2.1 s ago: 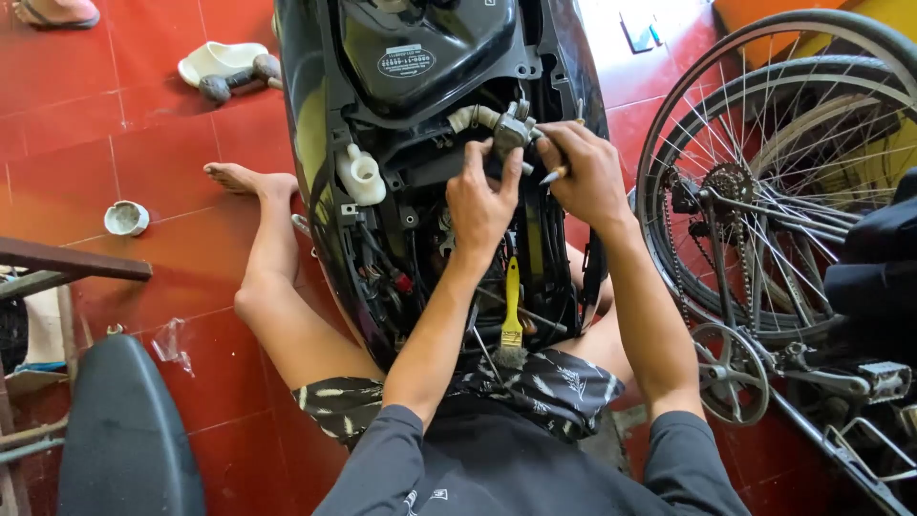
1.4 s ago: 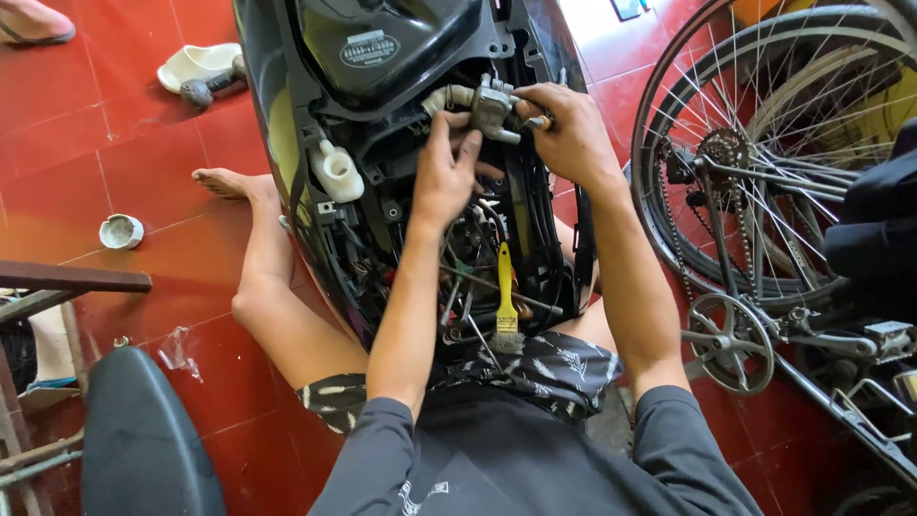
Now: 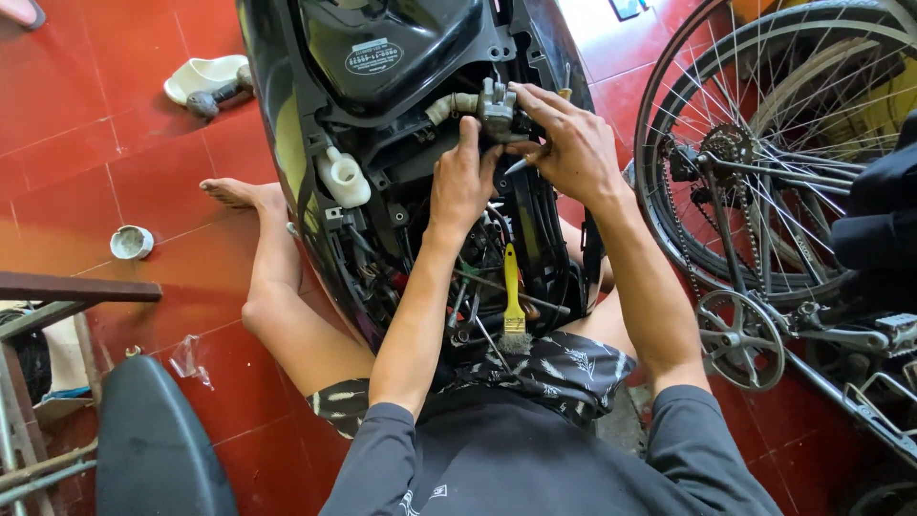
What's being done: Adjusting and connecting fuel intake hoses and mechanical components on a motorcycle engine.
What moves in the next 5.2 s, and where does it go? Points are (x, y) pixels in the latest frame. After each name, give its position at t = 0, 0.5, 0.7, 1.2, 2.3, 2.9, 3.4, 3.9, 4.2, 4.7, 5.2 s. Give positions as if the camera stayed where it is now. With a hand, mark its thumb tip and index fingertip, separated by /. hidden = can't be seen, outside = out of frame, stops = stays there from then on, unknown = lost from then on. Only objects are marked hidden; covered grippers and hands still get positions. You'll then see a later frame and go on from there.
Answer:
gray metal fuel valve: (496, 112) (494, 107) (493, 108) (493, 107) (495, 106) (494, 103) (497, 104) (500, 107) (497, 105) (507, 105) (522, 105)
thin beige fuel hose: (520, 163) (516, 163) (514, 163) (516, 162) (519, 139) (517, 121) (527, 120) (528, 144) (523, 145) (529, 148) (542, 141)
left hand: (494, 148)/(485, 129) (495, 149)/(475, 128) (494, 149)/(473, 124) (480, 140)/(466, 110) (477, 125)/(470, 68) (492, 132)/(471, 74) (483, 137)/(475, 73) (494, 143)/(474, 70) (494, 140)/(473, 77) (507, 150)/(477, 59) (512, 136)/(517, 78)
right hand: (513, 147)/(511, 83) (512, 143)/(512, 71) (508, 142)/(509, 72) (504, 146)/(510, 73) (529, 153)/(503, 60) (523, 145)/(511, 68) (526, 148)/(516, 70) (531, 143)/(522, 82) (526, 142)/(513, 90) (531, 142)/(520, 82) (530, 151)/(537, 67)

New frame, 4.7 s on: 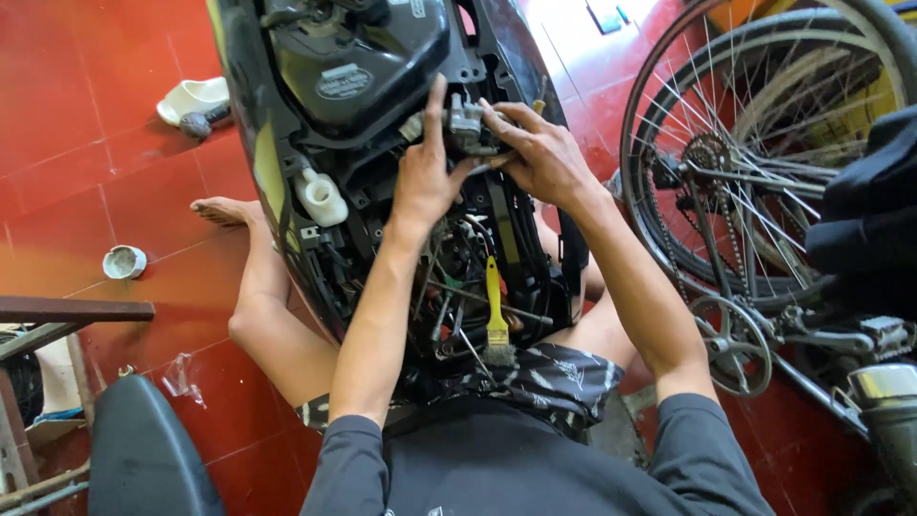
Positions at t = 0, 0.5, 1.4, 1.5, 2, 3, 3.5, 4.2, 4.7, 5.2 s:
gray metal fuel valve: (464, 125) (481, 123) (478, 127) (477, 127) (471, 130) (461, 135) (445, 129) (406, 148) stops
thin beige fuel hose: (490, 165) (505, 155) (509, 122) (508, 124) (497, 127) (499, 136) (483, 132) (462, 144) stops
left hand: (477, 166)/(436, 82) (476, 153)/(476, 98) (473, 146)/(478, 101) (471, 146)/(478, 102) (472, 144)/(477, 99) (476, 148)/(474, 94) (473, 141)/(462, 92) (420, 177)/(402, 140) (390, 219)/(391, 201) (399, 211)/(399, 196)
right hand: (497, 158)/(479, 102) (495, 167)/(493, 87) (516, 149)/(511, 132) (530, 150)/(516, 130) (526, 162)/(525, 161) (491, 176)/(488, 106) (481, 161)/(473, 109) (474, 305)/(470, 278) (457, 319)/(453, 308) (454, 299)/(451, 293)

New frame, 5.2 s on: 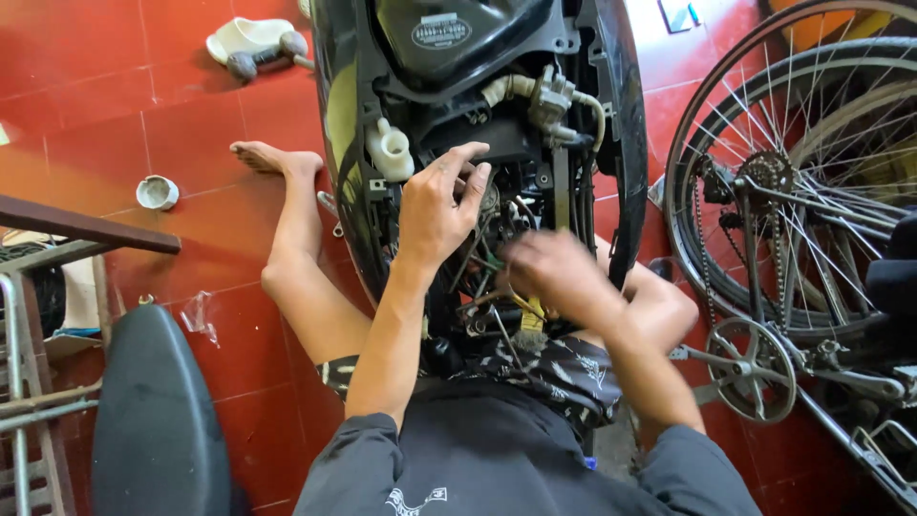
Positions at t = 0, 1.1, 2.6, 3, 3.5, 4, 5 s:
black plastic cover: hidden (491, 217) (489, 213) (498, 217) (491, 215) (496, 218) outside
left hand: (487, 163)/(490, 147) (464, 214)/(479, 173) (452, 208)/(498, 190) (464, 218)/(518, 195) (459, 209)/(505, 190) (471, 207)/(501, 226) (516, 237)/(525, 221)
right hand: (509, 268)/(508, 261) (492, 247)/(514, 220) (531, 235)/(526, 243) (500, 258)/(499, 248) (506, 253)/(493, 244) (508, 236)/(508, 229) outside

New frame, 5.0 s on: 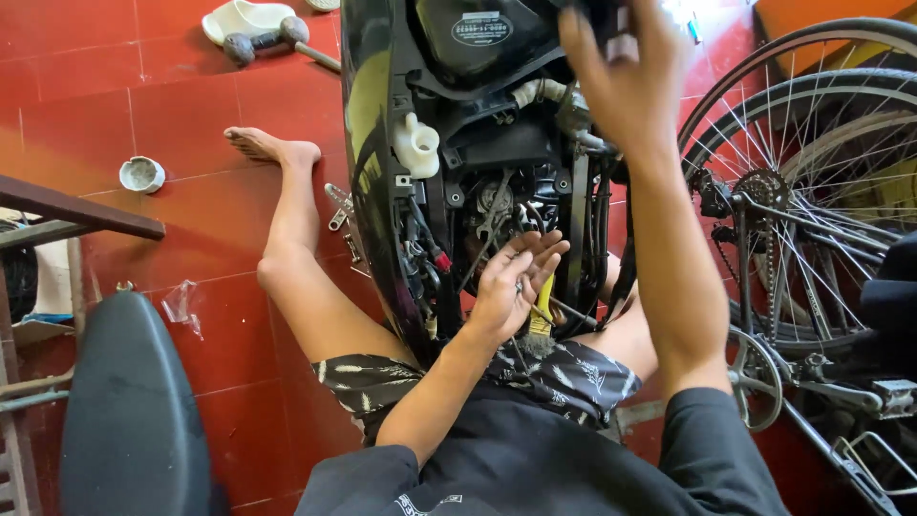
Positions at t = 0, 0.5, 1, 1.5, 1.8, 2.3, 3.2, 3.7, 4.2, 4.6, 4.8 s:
small silver bolt: hidden hidden (521, 246) (540, 260) (555, 253) (556, 279) (552, 267) (558, 272) (516, 271) (484, 266) (492, 260)
left hand: (529, 254)/(537, 238) (499, 229)/(532, 229) (503, 230)/(525, 276) (515, 225)/(542, 273) (504, 231)/(542, 242) (496, 233)/(526, 238) (544, 263)/(556, 262) (556, 267)/(561, 261) (481, 238)/(514, 241) (447, 227)/(484, 232) (458, 224)/(492, 232)
right hand: (572, 18)/(598, 10) outside (532, 265)/(534, 239) (552, 266)/(549, 255) (570, 253)/(561, 247) (564, 277)/(560, 272) (556, 279)/(558, 267) (564, 278)/(565, 272) (522, 275)/(524, 268) (490, 271)/(490, 268) (501, 261)/(500, 260)

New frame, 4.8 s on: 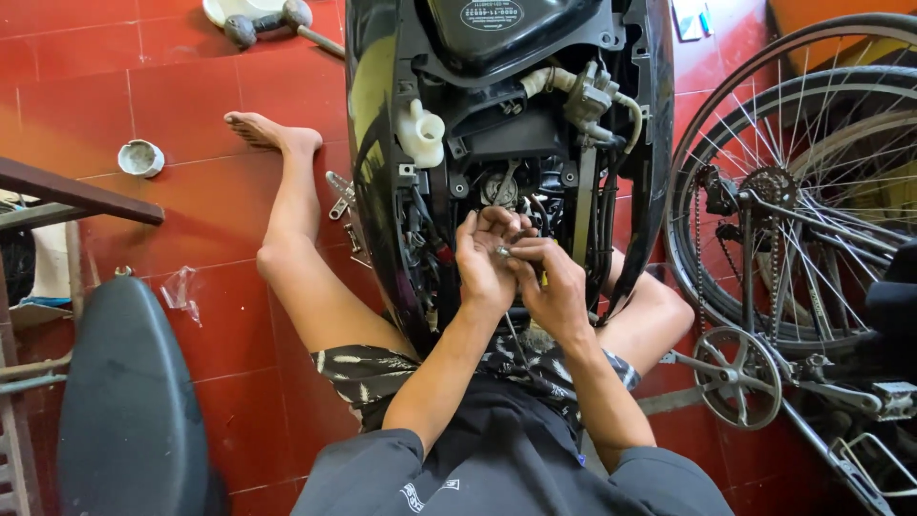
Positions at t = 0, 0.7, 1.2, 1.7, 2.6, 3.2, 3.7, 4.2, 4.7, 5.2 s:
silver bolt with washer: hidden hidden hidden hidden hidden hidden (509, 117) (532, 204) (560, 244) (549, 249)
left hand: (469, 212)/(503, 222) (496, 209)/(514, 222) (500, 209)/(517, 224) (499, 215)/(513, 227) (494, 217)/(509, 230) (494, 211)/(512, 218) (506, 150)/(526, 143) (522, 198)/(543, 188) (526, 230)/(549, 218) (549, 257)/(560, 236)
right hand: (512, 252)/(511, 251) outside unknown

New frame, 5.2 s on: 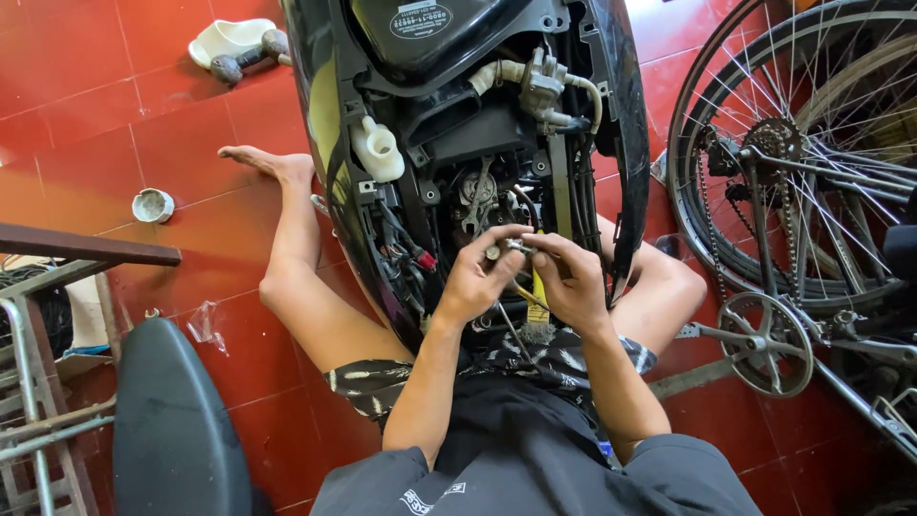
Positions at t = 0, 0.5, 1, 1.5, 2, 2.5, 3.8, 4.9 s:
silver bolt with washer: (519, 247) (524, 247) (530, 260) (525, 249) (525, 247) (514, 241) (514, 240) (517, 204)
left hand: (521, 253)/(530, 232) (525, 254)/(528, 239) (518, 258)/(531, 275) (509, 239)/(521, 272) (504, 228)/(513, 264) (503, 221)/(510, 264) (503, 222)/(510, 262) (498, 195)/(500, 222)
right hand: (535, 252)/(524, 237) (540, 252)/(533, 241) (544, 259)/(539, 248) (533, 245)/(530, 247) (519, 258)/(525, 227) (531, 243)/(523, 233) (529, 245)/(523, 238) (542, 206)/(531, 191)

